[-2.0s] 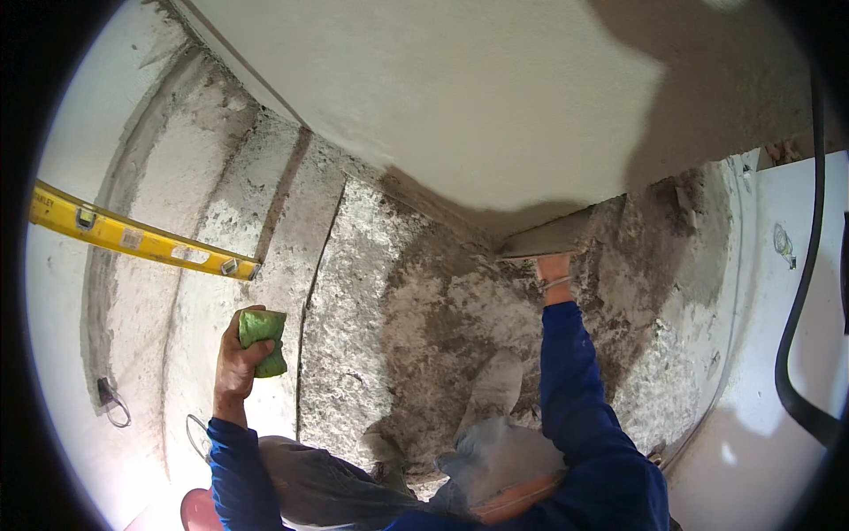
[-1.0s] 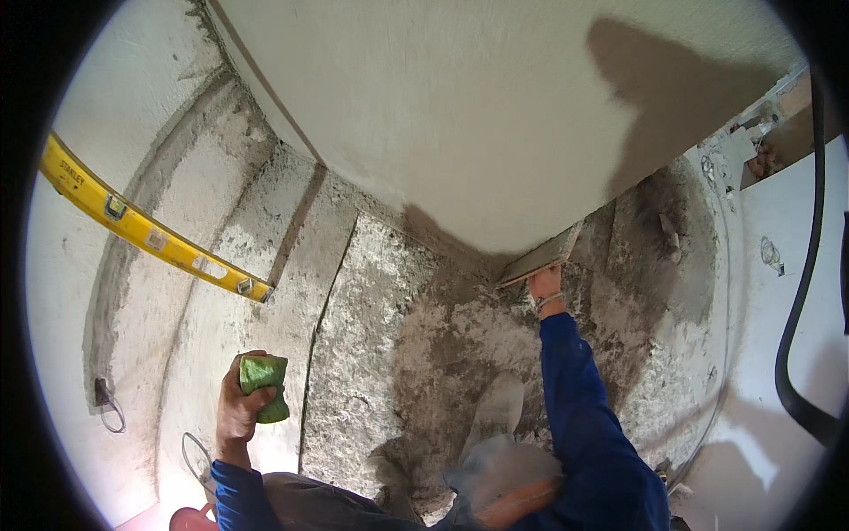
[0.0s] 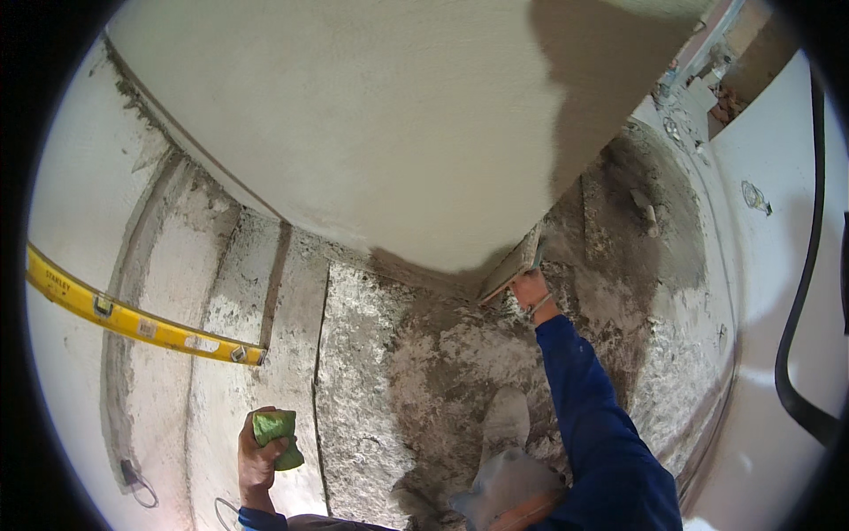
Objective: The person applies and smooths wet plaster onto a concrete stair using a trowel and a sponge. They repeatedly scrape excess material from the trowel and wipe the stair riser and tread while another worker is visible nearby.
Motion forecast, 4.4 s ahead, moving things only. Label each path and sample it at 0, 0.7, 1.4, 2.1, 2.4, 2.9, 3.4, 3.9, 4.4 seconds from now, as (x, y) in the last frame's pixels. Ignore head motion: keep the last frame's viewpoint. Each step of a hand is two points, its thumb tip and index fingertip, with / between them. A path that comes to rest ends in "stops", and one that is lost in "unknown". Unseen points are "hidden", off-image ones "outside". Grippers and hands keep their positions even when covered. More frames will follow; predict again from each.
green sponge: (277, 437) (300, 404) (291, 404) (274, 424) (271, 434) (288, 419) (277, 391) (293, 377) (294, 378)
plastering trowel with teal handle: (513, 268) (669, 108) (565, 251) (525, 262) (518, 270) (630, 135) (545, 215) (518, 191) (643, 187)
left hand: (284, 445)/(274, 413) (307, 413)/(301, 380) (298, 411)/(290, 381) (282, 428)/(269, 396) (277, 440)/(266, 408) (295, 426)/(286, 390) (282, 392)/(279, 367) (297, 379)/(293, 358) (294, 379)/(290, 349)
right hand: (507, 273)/(502, 262) (639, 155)/(619, 133) (535, 286)/(537, 276) (507, 267)/(518, 267) (515, 274)/(521, 272) (580, 181)/(573, 169) (540, 254)/(538, 245) (520, 232)/(521, 216) (630, 238)/(631, 219)

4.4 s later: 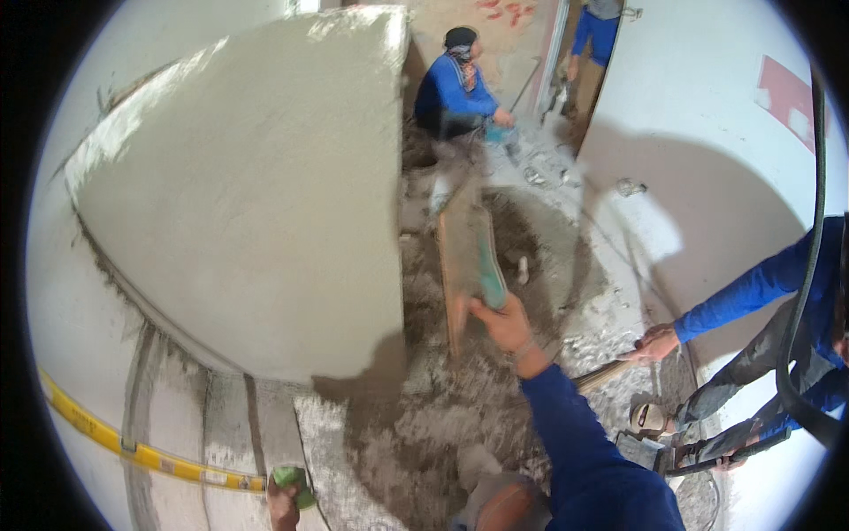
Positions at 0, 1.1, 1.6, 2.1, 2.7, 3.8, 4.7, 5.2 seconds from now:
green sponge: (295, 486) (288, 502) (278, 519) (284, 511) (282, 520) (282, 518) (272, 526) (278, 514)
plastering trowel with teal handle: (468, 263) (444, 417) (404, 406) (392, 389) (372, 383) (394, 387) (380, 436) (482, 333)
left hand: (295, 485)/(284, 466) (292, 501)/(283, 486) (283, 519)/(273, 507) (289, 511)/(278, 497) (287, 520)/(273, 505) (288, 519)/(274, 503) (275, 528)/(261, 508) (281, 514)/(266, 494)
right hand: (471, 301)/(472, 287) (457, 447)/(458, 437) (399, 430)/(404, 417) (393, 409)/(399, 396) (359, 404)/(364, 390) (387, 409)/(392, 394) (410, 456)/(406, 438) (494, 344)/(485, 337)

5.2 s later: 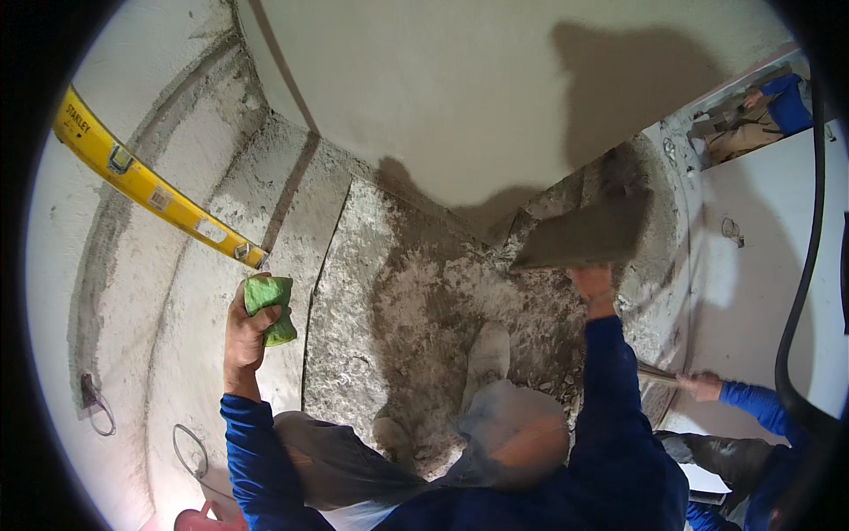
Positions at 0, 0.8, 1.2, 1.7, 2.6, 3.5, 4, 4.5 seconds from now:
green sponge: (271, 308) (265, 315) (267, 315) (283, 305) (271, 313) (351, 268) (317, 276) (326, 273)
plastering trowel with teal handle: (584, 235) (533, 220) (534, 218) (633, 178) (522, 220) (623, 226) (649, 109) (627, 132)
left hand: (276, 310)/(269, 276) (272, 319)/(263, 283) (276, 319)/(267, 284) (290, 308)/(283, 273) (281, 316)/(271, 282) (352, 272)/(354, 247) (323, 279)/(321, 257) (332, 277)/(329, 253)
right hand: (589, 252)/(583, 240) (548, 216)/(531, 211) (551, 215)/(540, 208) (595, 210)/(599, 188) (542, 209)/(530, 203) (613, 252)/(616, 231) (646, 128)/(646, 116) (617, 143)/(618, 134)

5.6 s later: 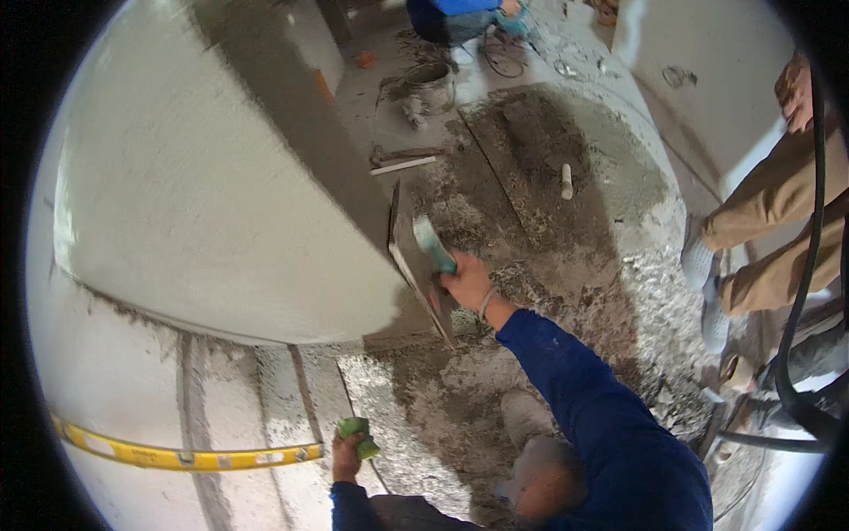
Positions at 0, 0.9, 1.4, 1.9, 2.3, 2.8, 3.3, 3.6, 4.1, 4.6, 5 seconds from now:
green sponge: (357, 437) (411, 390) (386, 424) (377, 460) (380, 458) (379, 452) (380, 452) (382, 445) (387, 438) (378, 451) (379, 471)
plastering trowel with teal handle: (418, 263) (538, 277) (368, 133) (439, 273) (433, 166) (414, 132) (438, 253) (439, 91) (213, 179) (306, 234) (273, 353)
left hand: (362, 437)/(356, 422) (420, 391)/(413, 369) (391, 422)/(380, 409) (382, 460)/(368, 442) (385, 460)/(369, 439) (385, 452)/(373, 433) (385, 452)/(373, 435) (387, 444)/(376, 426) (394, 439)/(383, 419) (386, 453)/(372, 429) (386, 473)/(374, 452)
right hand: (443, 271)/(442, 258) (533, 289)/(529, 269) (393, 147)/(398, 127) (440, 265)/(433, 248) (436, 187)/(427, 165) (424, 163)/(413, 146) (446, 257)/(438, 240) (449, 108)/(443, 86) (270, 216)/(198, 127) (321, 277)/(290, 234) (297, 386)/(274, 353)

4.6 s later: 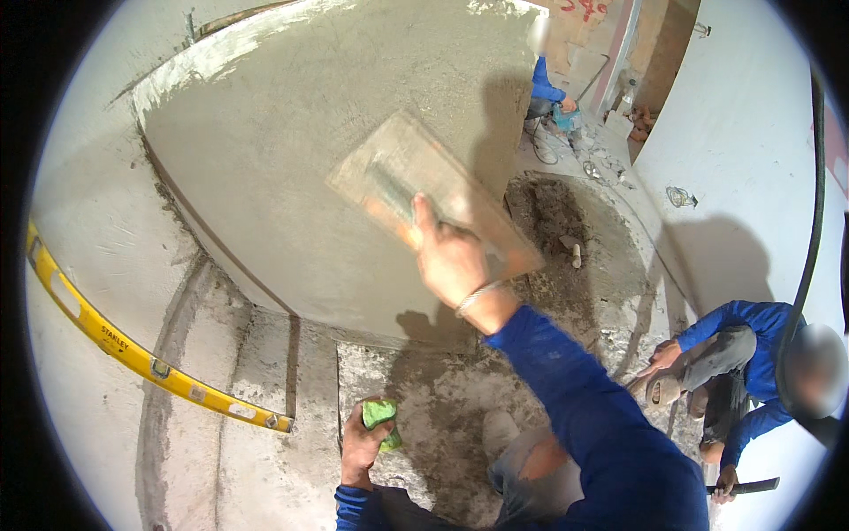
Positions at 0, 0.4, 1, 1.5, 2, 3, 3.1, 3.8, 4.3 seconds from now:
green sponge: (382, 423) (373, 446) (378, 429) (372, 433) (377, 436) (427, 433) (437, 436) (396, 383) (378, 427)
plastering trowel with teal handle: (431, 206) (336, 292) (574, 198) (527, 181) (495, 257) (513, 374) (495, 386) (353, 380) (349, 394)
left hand: (391, 426)/(381, 402) (381, 448)/(372, 427) (388, 432)/(379, 411) (381, 435)/(370, 413) (387, 437)/(375, 415) (424, 437)/(428, 406) (436, 443)/(443, 405) (368, 379)/(379, 380) (369, 399)/(377, 387)
right hand: (423, 243)/(420, 200) (342, 332)/(337, 293) (589, 197)/(579, 185) (539, 174)/(529, 162) (501, 247)/(499, 243) (528, 370)/(530, 360) (505, 381)/(506, 365) (398, 387)/(375, 376) (393, 438)/(364, 424)

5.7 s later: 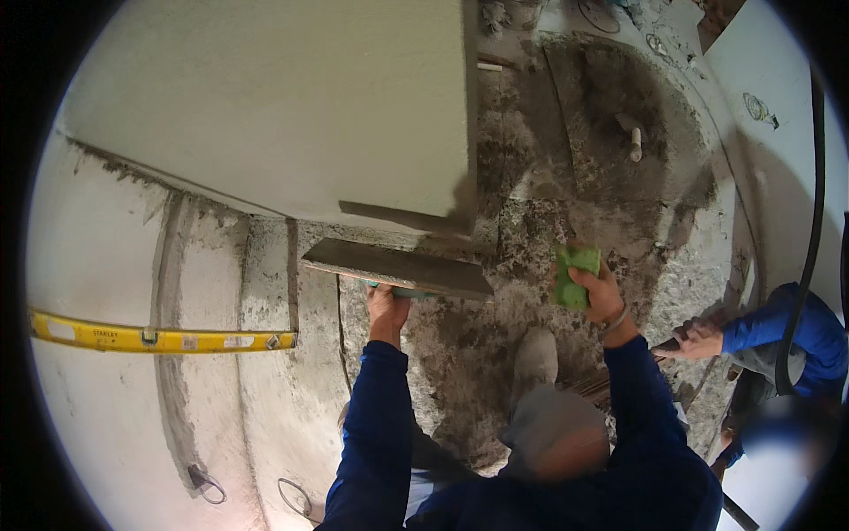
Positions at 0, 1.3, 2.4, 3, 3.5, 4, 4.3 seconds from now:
green sponge: (576, 276) (560, 291) (559, 293) (557, 296) (559, 290) (552, 296) (553, 295)
plastering trowel with teal handle: (395, 269) (438, 264) (445, 272) (450, 269) (421, 271) (385, 272) (432, 253)
left hand: (391, 275)/(375, 265) (401, 251)/(401, 248) (399, 259)/(406, 252) (415, 256)/(414, 256) (288, 237)/(301, 223) (378, 278)/(369, 259) (413, 259)/(407, 241)
right hand: (570, 269)/(568, 239) (556, 288)/(554, 270) (553, 291)/(552, 274) (550, 293)/(551, 274) (554, 287)/(553, 268) (546, 292)/(547, 273) (549, 293)/(549, 274)

